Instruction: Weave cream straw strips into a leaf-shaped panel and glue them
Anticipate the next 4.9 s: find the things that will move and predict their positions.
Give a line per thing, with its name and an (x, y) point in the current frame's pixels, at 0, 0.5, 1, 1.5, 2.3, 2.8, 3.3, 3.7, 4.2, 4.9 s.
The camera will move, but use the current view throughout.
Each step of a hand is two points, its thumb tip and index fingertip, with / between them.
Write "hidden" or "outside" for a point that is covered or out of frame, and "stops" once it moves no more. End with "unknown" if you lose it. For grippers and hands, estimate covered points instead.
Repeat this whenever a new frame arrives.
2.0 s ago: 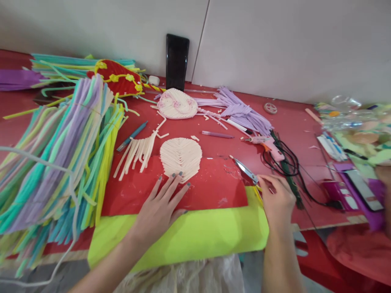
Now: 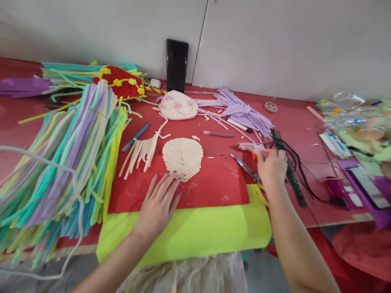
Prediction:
bunch of cream straw strips: (141, 152) (141, 152) (141, 152) (141, 152) (140, 148) (157, 146) (155, 149) (156, 152) (154, 152) (164, 160)
single cream straw strip: hidden hidden hidden hidden hidden hidden (157, 167) (162, 166) (174, 153) (189, 159)
left hand: (175, 194)/(181, 179) (178, 198)/(185, 186) (180, 200)/(186, 187) (170, 192)/(174, 184) (141, 160)/(142, 160) (153, 168)/(154, 171) (151, 164)/(150, 154) (147, 162)/(149, 161) (143, 160)/(145, 160) (151, 164)/(153, 164)
right hand: (258, 150)/(262, 151) (205, 177)/(198, 173) (204, 175)/(196, 172) (204, 176)/(196, 174) (188, 135)/(187, 131) (158, 141)/(161, 144) (153, 151)/(157, 154) (157, 152)/(161, 157) (171, 149)/(174, 154) (193, 158)/(196, 164)

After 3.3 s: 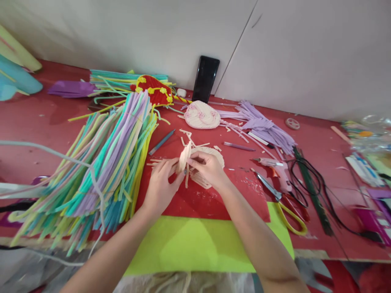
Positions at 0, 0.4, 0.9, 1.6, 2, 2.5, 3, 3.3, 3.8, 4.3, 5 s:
bunch of cream straw strips: (184, 157) (184, 159) (182, 160) (191, 168) (180, 163) (167, 138) (159, 144) stops
single cream straw strip: (187, 175) (191, 174) (204, 163) (219, 171) (239, 159) (254, 170) (207, 161) (205, 163) (210, 167) (209, 170) (211, 170)
left hand: (180, 171)/(179, 161) (176, 169)/(177, 168) (173, 166)/(174, 166) (184, 172)/(184, 172) (172, 175)/(174, 172) (168, 146)/(168, 132) (204, 160)/(203, 156) (202, 161)/(203, 161) (209, 170)/(209, 165) (205, 170)/(207, 169) (208, 166)/(205, 166)
right hand: (186, 159)/(187, 162) (188, 161)/(190, 166) (202, 159)/(203, 164) (223, 171)/(225, 176) (252, 164)/(248, 168) (254, 166)/(248, 168) (217, 165)/(214, 166) (214, 170)/(211, 169) (215, 170)/(210, 169) (215, 176)/(208, 175) (214, 173)/(211, 173)

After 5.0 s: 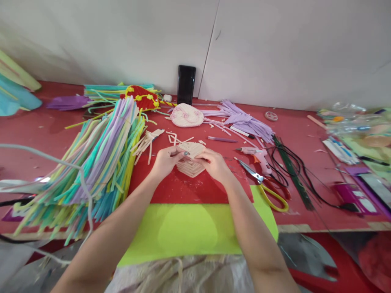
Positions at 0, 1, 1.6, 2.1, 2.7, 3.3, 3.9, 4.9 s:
single cream straw strip: (192, 157) (196, 149) (196, 148) (203, 143) (197, 168) (195, 175) stops
left hand: (188, 153)/(187, 155) (184, 149)/(182, 146) (180, 145)/(180, 148) (162, 139)/(167, 144) (188, 172)/(191, 171) (181, 179)/(186, 173) (185, 185)/(190, 181) (190, 178)/(193, 177)
right hand: (195, 159)/(193, 161) (207, 150)/(208, 151) (207, 150)/(206, 149) (214, 144)/(214, 146) (204, 167)/(202, 168) (206, 175)/(203, 170) (204, 176)/(201, 174) (199, 176)/(195, 176)

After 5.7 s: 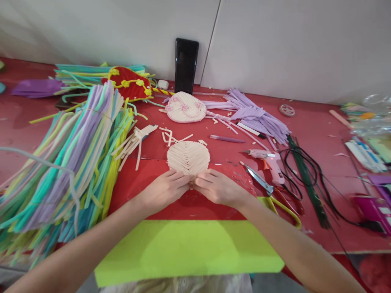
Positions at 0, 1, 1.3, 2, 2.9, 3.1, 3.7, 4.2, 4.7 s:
pink hot glue gun: (269, 160) (269, 160) (269, 160) (269, 160) (269, 160) (269, 160) (275, 158) (225, 176) (224, 178)
single cream straw strip: (191, 185) (191, 185) (191, 187) (191, 185) (200, 180) (200, 181) (200, 180) (195, 182) (194, 183)
left hand: (188, 188)/(191, 187) (170, 181)/(176, 179) (175, 194)/(181, 180) (194, 216)/(189, 189) (189, 217)/(190, 187) stops
right hand: (196, 188)/(194, 188) (214, 176)/(209, 173) (214, 176)/(209, 173) (199, 201)/(195, 179) (252, 183)/(246, 172) (278, 175)/(282, 170) (265, 169)/(281, 165) (227, 190)/(234, 180) (226, 192)/(232, 182)

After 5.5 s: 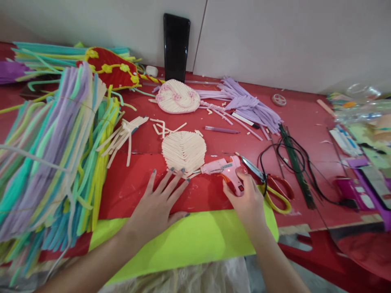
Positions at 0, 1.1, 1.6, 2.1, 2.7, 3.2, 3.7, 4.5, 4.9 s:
pink hot glue gun: (225, 168) (232, 167) (249, 161) (257, 153) stops
left hand: (187, 210)/(188, 181) (186, 209)/(188, 181) (185, 208)/(188, 182) (187, 210)/(188, 181) (185, 207)/(188, 181) (183, 178)/(187, 173) (184, 175)/(187, 174) (180, 172)/(185, 176) (178, 173)/(185, 176)
right hand: (227, 182)/(234, 174) (232, 180)/(241, 172) (243, 173)/(257, 169) (252, 158)/(264, 152) (202, 169)/(199, 166) (202, 169)/(201, 169) (202, 168)/(202, 167) (204, 165)/(201, 168) (206, 172)/(201, 168)

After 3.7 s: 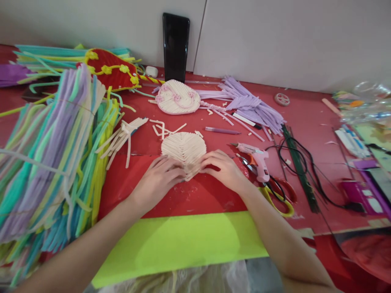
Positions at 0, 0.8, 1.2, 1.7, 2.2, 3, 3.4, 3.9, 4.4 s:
left hand: (183, 177)/(186, 176) (179, 175)/(184, 178) (177, 175)/(184, 178) (178, 176)/(184, 177) (177, 176)/(184, 178) (177, 176)/(184, 178) (179, 178)/(183, 174) (164, 151)/(164, 145) (184, 149)/(181, 147)
right hand: (201, 170)/(201, 169) (203, 167)/(201, 170) (205, 175)/(200, 170) (193, 201)/(190, 179) (191, 203)/(190, 177) unknown

